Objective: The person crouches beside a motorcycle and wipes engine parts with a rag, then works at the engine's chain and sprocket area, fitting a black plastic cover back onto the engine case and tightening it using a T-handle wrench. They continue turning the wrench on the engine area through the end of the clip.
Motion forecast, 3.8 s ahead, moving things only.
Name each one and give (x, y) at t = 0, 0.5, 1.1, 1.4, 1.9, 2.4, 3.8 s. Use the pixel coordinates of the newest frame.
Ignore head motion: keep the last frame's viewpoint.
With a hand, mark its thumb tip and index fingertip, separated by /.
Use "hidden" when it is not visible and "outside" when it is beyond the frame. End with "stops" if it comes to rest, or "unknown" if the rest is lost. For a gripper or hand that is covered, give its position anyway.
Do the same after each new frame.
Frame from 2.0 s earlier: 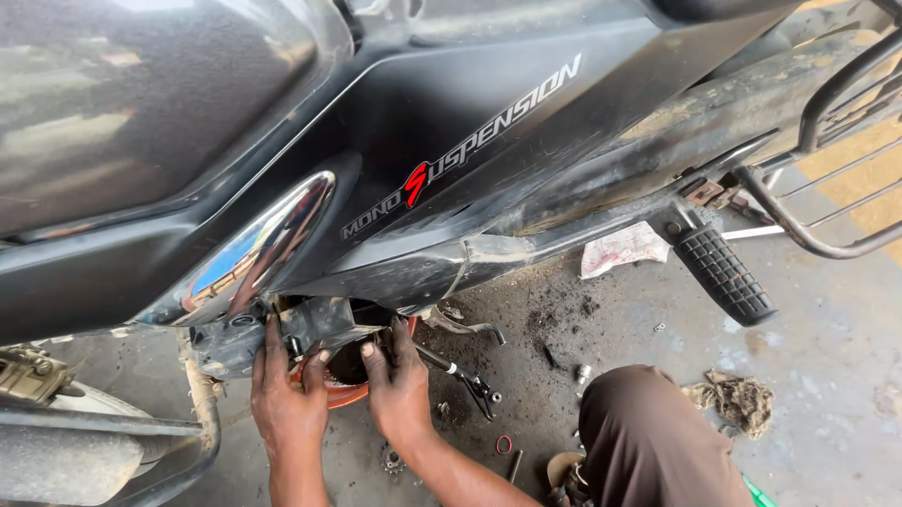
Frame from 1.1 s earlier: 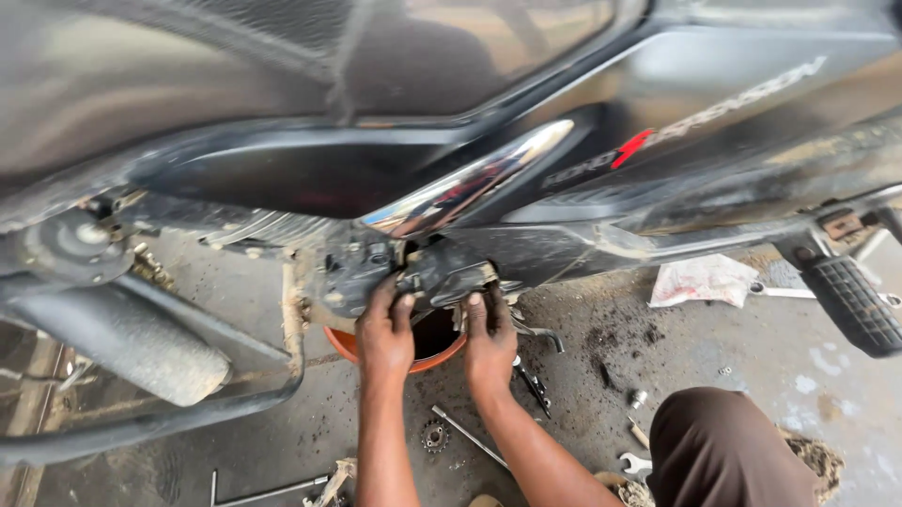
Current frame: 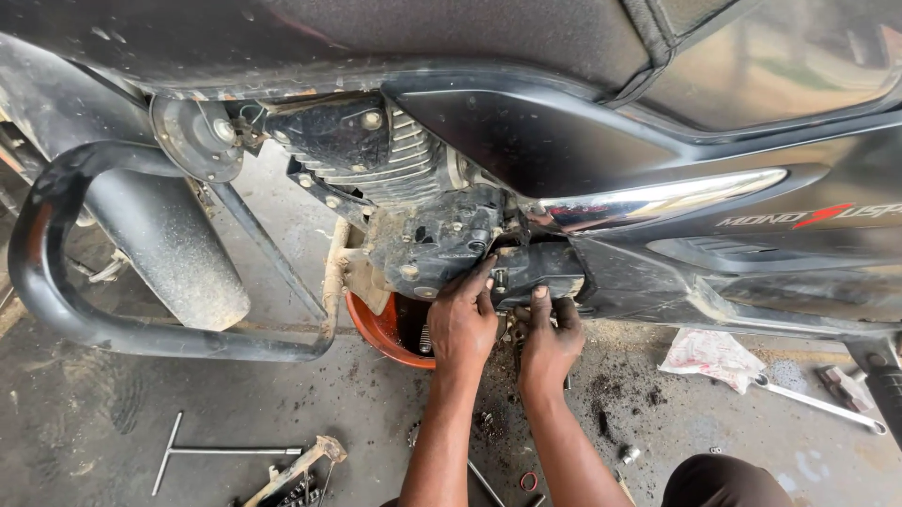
left hand: (483, 285)/(489, 255) (486, 279)/(484, 256) (483, 306)/(468, 291) (487, 314)/(469, 294) (490, 320)/(470, 296) (488, 307)/(471, 293) (488, 303)/(479, 308)
right hand: (540, 290)/(545, 293) (542, 282)/(542, 296) (534, 295)/(534, 302) (535, 296)/(536, 301) (522, 307)/(536, 278) (510, 322)/(541, 282) (501, 279)/(505, 272)

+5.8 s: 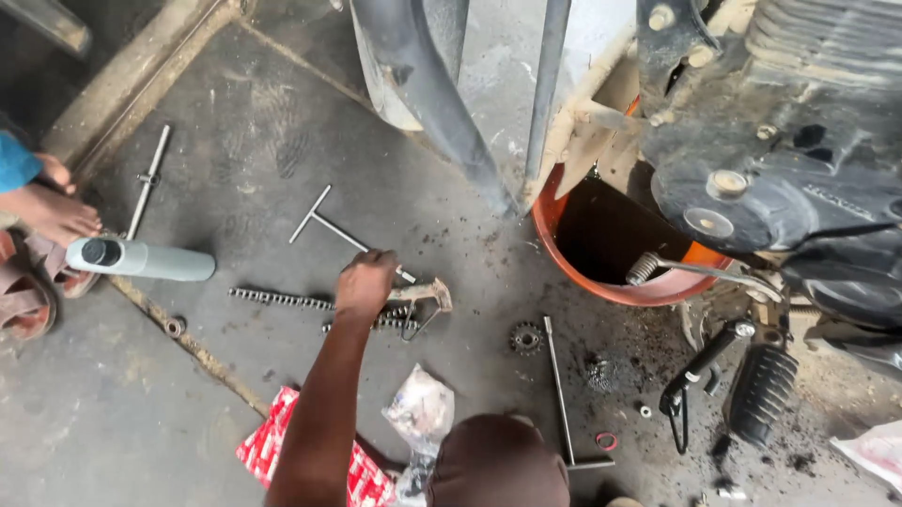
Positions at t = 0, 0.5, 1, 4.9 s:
steel T-handle wrench: (355, 244) (371, 236) (340, 216) outside
left hand: (396, 265)/(399, 254) (402, 277)/(400, 277) (379, 246)/(374, 231) (840, 467)/(870, 493)

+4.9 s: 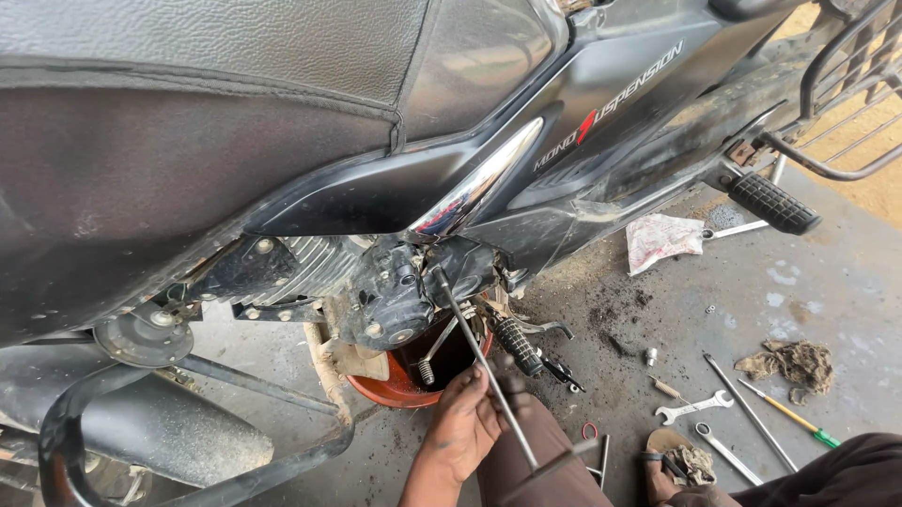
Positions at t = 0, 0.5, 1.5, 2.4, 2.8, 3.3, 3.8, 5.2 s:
steel T-handle wrench: (489, 372) (504, 369) (490, 368) (485, 361) (489, 359) (515, 398) (512, 378) (521, 366)
left hand: (486, 375)/(504, 367) (508, 379)/(524, 359) (497, 385)/(501, 379) (494, 373)/(502, 369) (494, 372)/(507, 363) (506, 387)/(515, 375) (509, 369)/(514, 357) (538, 396)/(539, 394)
right hand: (681, 492)/(687, 499) (666, 502)/outside (671, 492)/(687, 495) (673, 484)/(683, 490) (519, 501)/(536, 434) (547, 493)/(533, 449) (536, 454)/(526, 435) (613, 472)/(607, 479)

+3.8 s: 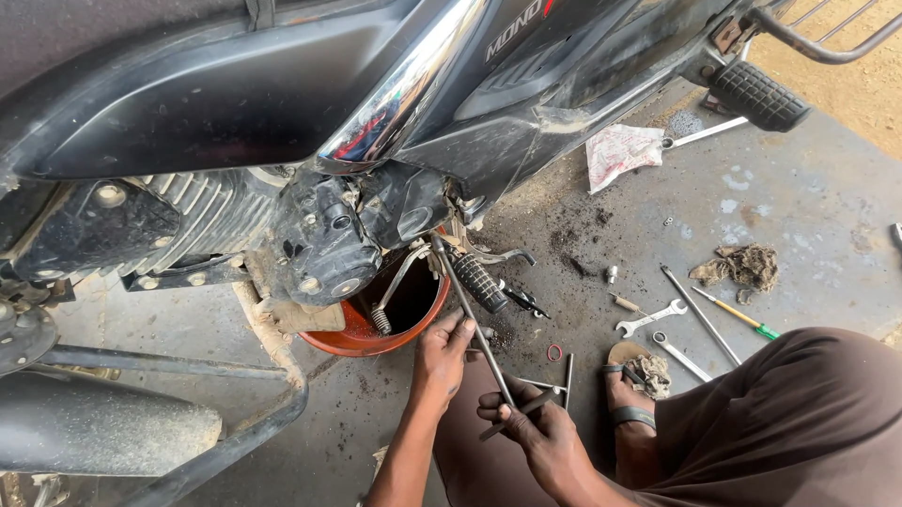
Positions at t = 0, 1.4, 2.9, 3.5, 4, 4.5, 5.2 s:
steel T-handle wrench: (476, 331) (485, 317) stops
left hand: (472, 321)/(477, 308) (505, 346)/(506, 344) (500, 332)/(503, 328) (495, 332)/(507, 325) (500, 332)/(514, 328) (496, 335)/(508, 329) (500, 338)/(507, 329)
right hand: (506, 408)/(496, 388) (587, 416)/(581, 422) (643, 402)/(631, 404) (547, 387)/(534, 409) (540, 376)/(536, 404) (537, 375)/(531, 424) (544, 382)/(531, 397)

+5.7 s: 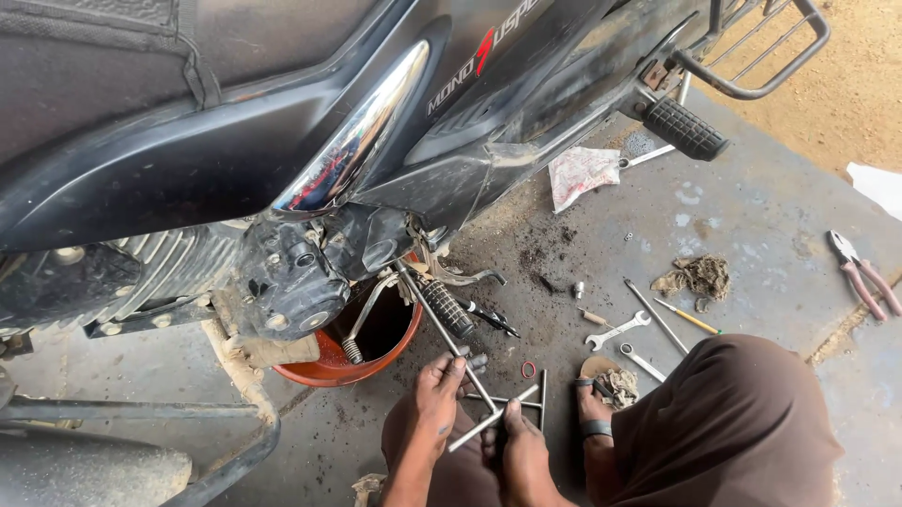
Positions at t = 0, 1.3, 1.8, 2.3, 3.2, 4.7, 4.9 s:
left hand: (463, 360)/(471, 351) (451, 369)/(453, 349) (454, 371)/(451, 350) (457, 373)/(456, 354) (458, 371)/(447, 349) (460, 361)/(443, 329) (462, 367)/(450, 338)
right hand: (511, 403)/(496, 424) (489, 418)/(494, 430) (491, 422)/(502, 434) (488, 428)/(496, 435) (507, 404)/(501, 432) (524, 387)/(515, 423) (529, 387)/(513, 414)

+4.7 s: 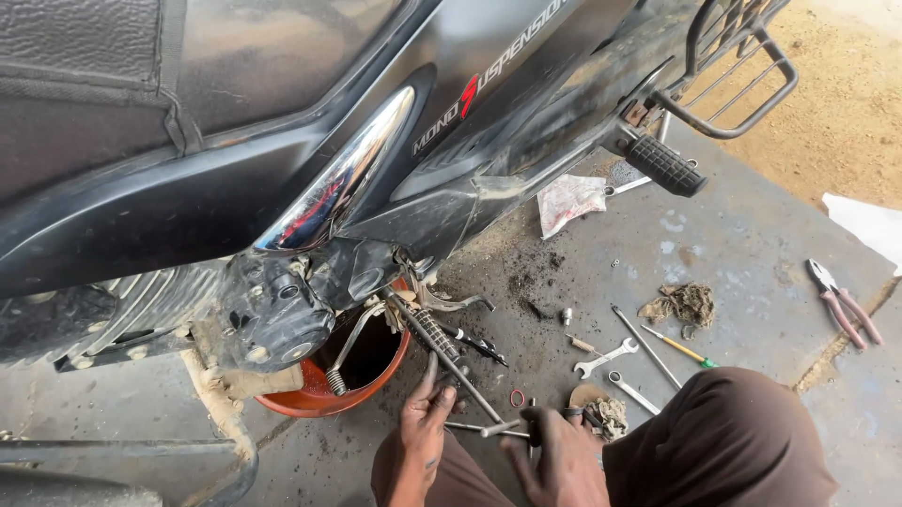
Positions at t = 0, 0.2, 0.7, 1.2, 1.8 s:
steel T-handle wrench: (448, 363) (452, 361) (431, 364) (429, 372) (435, 368)
left hand: (452, 388)/(434, 354) (453, 394)/(441, 364) (472, 375)/(481, 342) (470, 380)/(475, 346) (472, 379)/(484, 345)
right hand: (516, 413)/(508, 451) (521, 413)/(505, 441) (459, 465)/(489, 440) (468, 462)/(486, 443) (473, 444)/(482, 441)

